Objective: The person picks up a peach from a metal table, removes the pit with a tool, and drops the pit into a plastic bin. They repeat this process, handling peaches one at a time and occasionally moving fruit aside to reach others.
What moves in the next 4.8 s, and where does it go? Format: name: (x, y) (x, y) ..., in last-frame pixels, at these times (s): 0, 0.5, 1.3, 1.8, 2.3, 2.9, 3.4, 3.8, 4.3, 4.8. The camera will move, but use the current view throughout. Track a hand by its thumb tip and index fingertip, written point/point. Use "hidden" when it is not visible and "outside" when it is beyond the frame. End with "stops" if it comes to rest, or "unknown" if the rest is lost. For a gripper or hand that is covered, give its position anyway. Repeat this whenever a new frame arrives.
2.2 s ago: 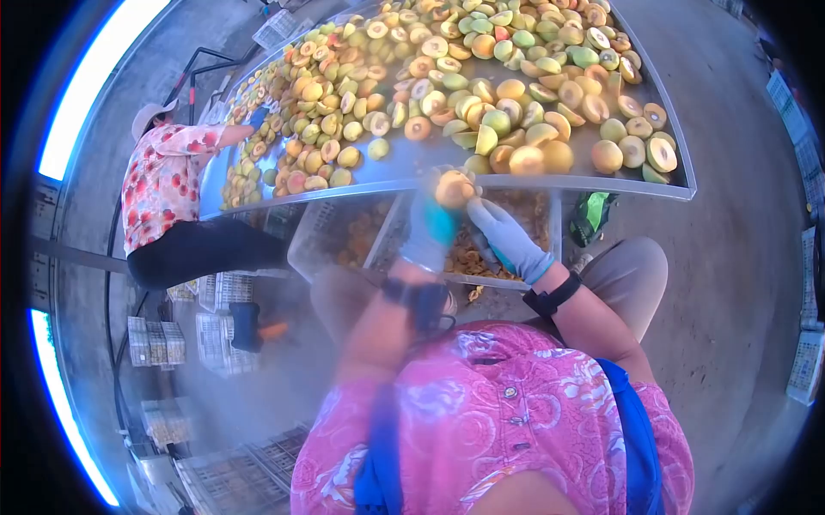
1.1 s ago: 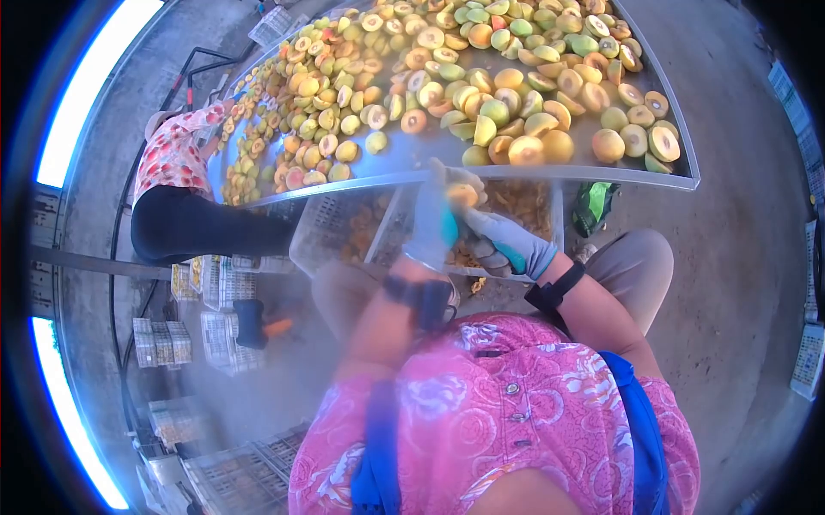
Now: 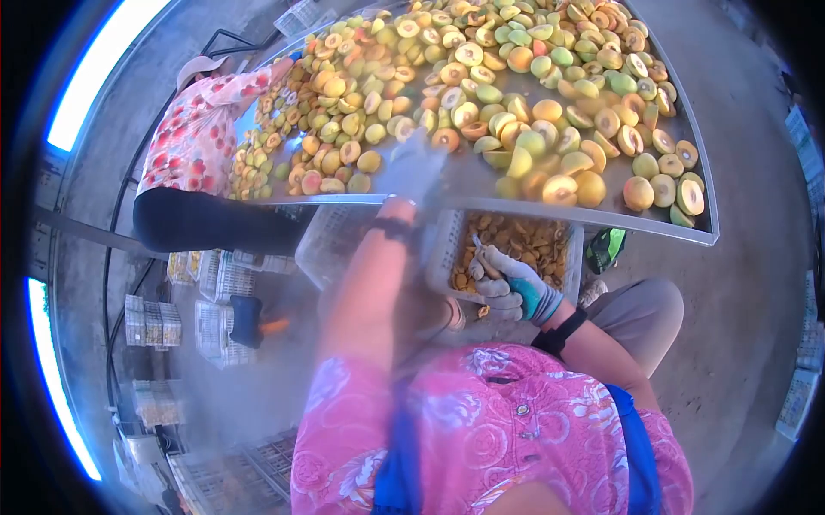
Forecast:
metal pitting tool: (478, 247) (481, 244) (513, 225) (508, 234) (500, 248) (493, 256) (486, 272) (476, 278) (476, 255) (474, 238)
peach half: (446, 139) (460, 154) (498, 211) (497, 221) (493, 232) (497, 240) (484, 257) hidden hidden hidden
left hand: (445, 150)/(422, 131) (468, 164)/(451, 148) (476, 189)/(500, 195) (477, 205)/(502, 200) (474, 198)/(504, 213) (476, 200)/(505, 228) (475, 212)/(500, 250) (467, 220)/(487, 255) (374, 176)/(367, 170) (426, 159)/(412, 150)
right hand: (494, 249)/(481, 272) (493, 236)/(476, 262) (512, 237)/(496, 241) (510, 242)/(493, 245) (506, 253)/(485, 264) (504, 256)/(481, 269) (500, 266)/(496, 298) (485, 271)/(480, 296) (489, 253)/(478, 274) (484, 237)/(470, 259)

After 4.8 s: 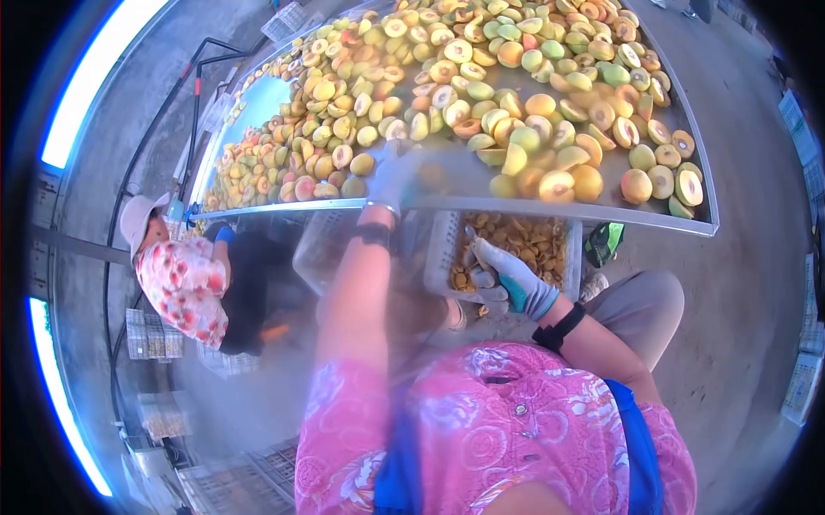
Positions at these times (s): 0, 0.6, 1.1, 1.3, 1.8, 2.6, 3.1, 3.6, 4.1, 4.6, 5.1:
metal pitting tool: (472, 239) (505, 225) (504, 232) (498, 239) (505, 245) (516, 255) (547, 243) (571, 234) (504, 263) (490, 250) (484, 268)
peach half: (401, 152) (489, 211) (496, 218) (493, 225) (492, 243) hidden hidden hidden hidden hidden hidden
peach half: hidden hidden hidden hidden hidden hidden hidden (482, 155) (454, 209) (483, 225) (480, 243)
left hand: (419, 160)/(405, 151) (502, 209)/(496, 194) (491, 207)/(509, 201) (492, 209)/(500, 203) (468, 201)/(506, 242) (378, 202)/(374, 186) (497, 136)/(464, 139) (482, 155)/(469, 134) (418, 200)/(453, 185) (463, 224)/(484, 206) (450, 227)/(486, 222)
right hand: (482, 239)/(469, 261) (508, 232)/(493, 233) (508, 236)/(491, 239) (506, 245)/(488, 253) (496, 253)/(489, 270) (532, 256)/(521, 283) (612, 239)/(594, 254) (572, 244)/(562, 256) (503, 262)/(500, 273) (482, 269)/(493, 259) (480, 283)/(490, 275)

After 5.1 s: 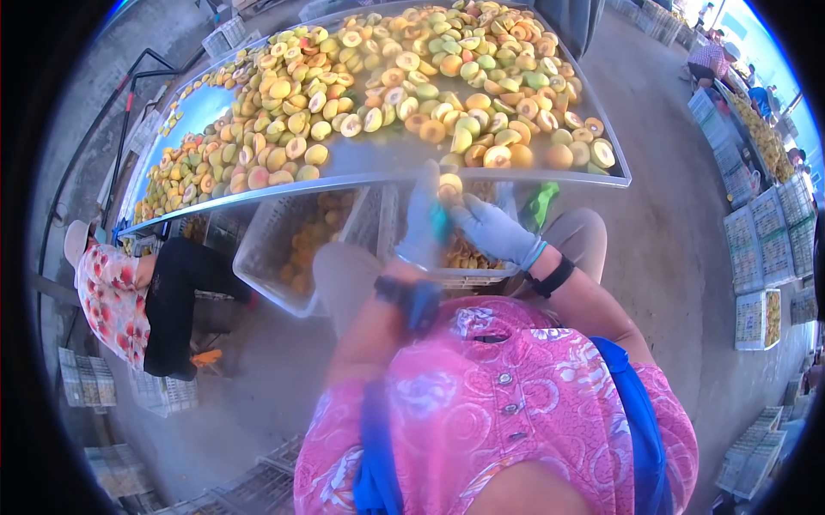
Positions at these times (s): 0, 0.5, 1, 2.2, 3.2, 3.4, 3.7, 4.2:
metal pitting tool: (455, 203) (443, 201) (443, 204) (443, 208) (531, 112) (543, 99) (559, 82) (599, 180)
peach half: (449, 187) (440, 186) (442, 186) (383, 191) hidden hidden hidden hidden
left hand: (424, 172)/(451, 171) (413, 167)/(441, 168) (413, 151)/(447, 176) (350, 169)/(377, 164) (432, 130)/(429, 109) (432, 133)/(433, 114) (433, 136)/(434, 119) (416, 148)/(409, 130)
right hand: (456, 212)/(458, 214) (446, 201)/(438, 213) (449, 210)/(435, 230) (462, 214)/(443, 218) (469, 199)/(458, 194) (512, 122)/(504, 116) (552, 91)/(555, 96) (591, 195)/(589, 194)

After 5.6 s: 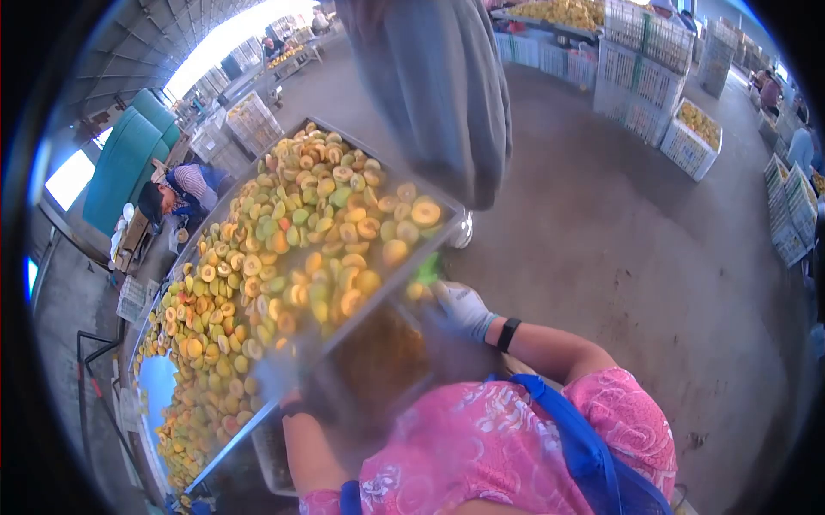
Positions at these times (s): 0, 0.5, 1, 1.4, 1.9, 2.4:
metal pitting tool: (427, 294) (364, 333) (342, 351) hidden hidden hidden
peach half: (282, 351) (327, 332) (322, 351) (342, 362) (345, 362) (333, 348)
left hand: (292, 351)/(285, 346) (314, 330)/(325, 314) (320, 353)/(319, 340) (325, 362)/(333, 353) (329, 362)/(336, 356) (318, 345)/(317, 342)
right hand: (430, 305)/(435, 298) (368, 342)/(372, 340) (348, 358)/(352, 367) (360, 359)/(353, 367) (364, 364)/(364, 360) (356, 367)/(345, 356)

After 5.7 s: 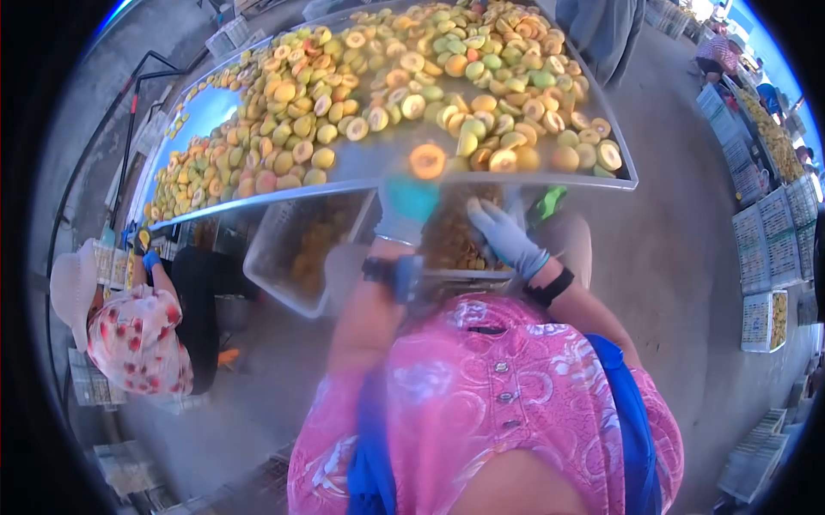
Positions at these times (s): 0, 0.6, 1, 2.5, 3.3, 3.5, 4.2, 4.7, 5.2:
metal pitting tool: (474, 209) (448, 193) (441, 203) (443, 219) (442, 235) (440, 238) (453, 244) (473, 216) (480, 209)
peach half: (427, 161) (432, 186) (426, 195) (441, 205) (446, 222) (443, 224) (436, 216) hidden hidden
peach half: hidden (458, 165) (458, 165) (458, 165) (458, 165) (458, 165) (458, 165) (458, 165) (454, 147)
left hand: (426, 169)/(426, 156) (418, 176)/(439, 170) (394, 176)/(433, 174) (410, 175)/(441, 189) (427, 181)/(451, 220) (421, 187)/(448, 221) (397, 188)/(425, 203) (416, 166)/(412, 140) (456, 153)/(455, 131)
right hand: (472, 220)/(465, 215) (448, 206)/(451, 201) (441, 213)/(445, 216) (448, 226)/(434, 237) (451, 238)/(445, 257) (449, 240)/(445, 257) (461, 231)/(459, 254) (480, 210)/(473, 228) (484, 209)/(472, 227)

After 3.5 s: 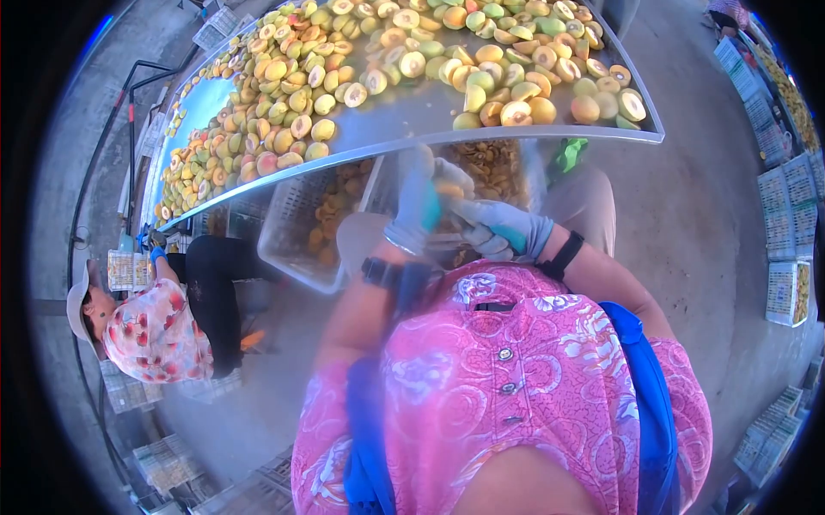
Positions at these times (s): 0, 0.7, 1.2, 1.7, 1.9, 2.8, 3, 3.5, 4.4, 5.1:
metal pitting tool: (449, 203) (463, 209) (486, 175) (493, 167) (491, 156) (495, 147) (525, 144) (659, 110) (647, 71) (574, 89)
peach half: (467, 122) (467, 122) (467, 122) (460, 102) (454, 101) (463, 161) (499, 152) hidden hidden hidden
left hand: (422, 149)/(457, 184) (398, 153)/(430, 166) (418, 127)/(411, 99) (462, 108)/(458, 85) (462, 104)/(452, 92) (461, 148)/(468, 139) (504, 156)/(509, 140) (452, 114)/(445, 103) (457, 113)/(456, 111) (475, 112)/(475, 100)
right hand: (459, 205)/(456, 224) (472, 194)/(470, 221) (493, 168)/(487, 188) (497, 167)/(486, 188) (498, 157)/(482, 178) (483, 165)/(492, 147) (510, 158)/(513, 142) (642, 111)/(644, 110) (632, 76)/(643, 80) (557, 113)/(572, 88)

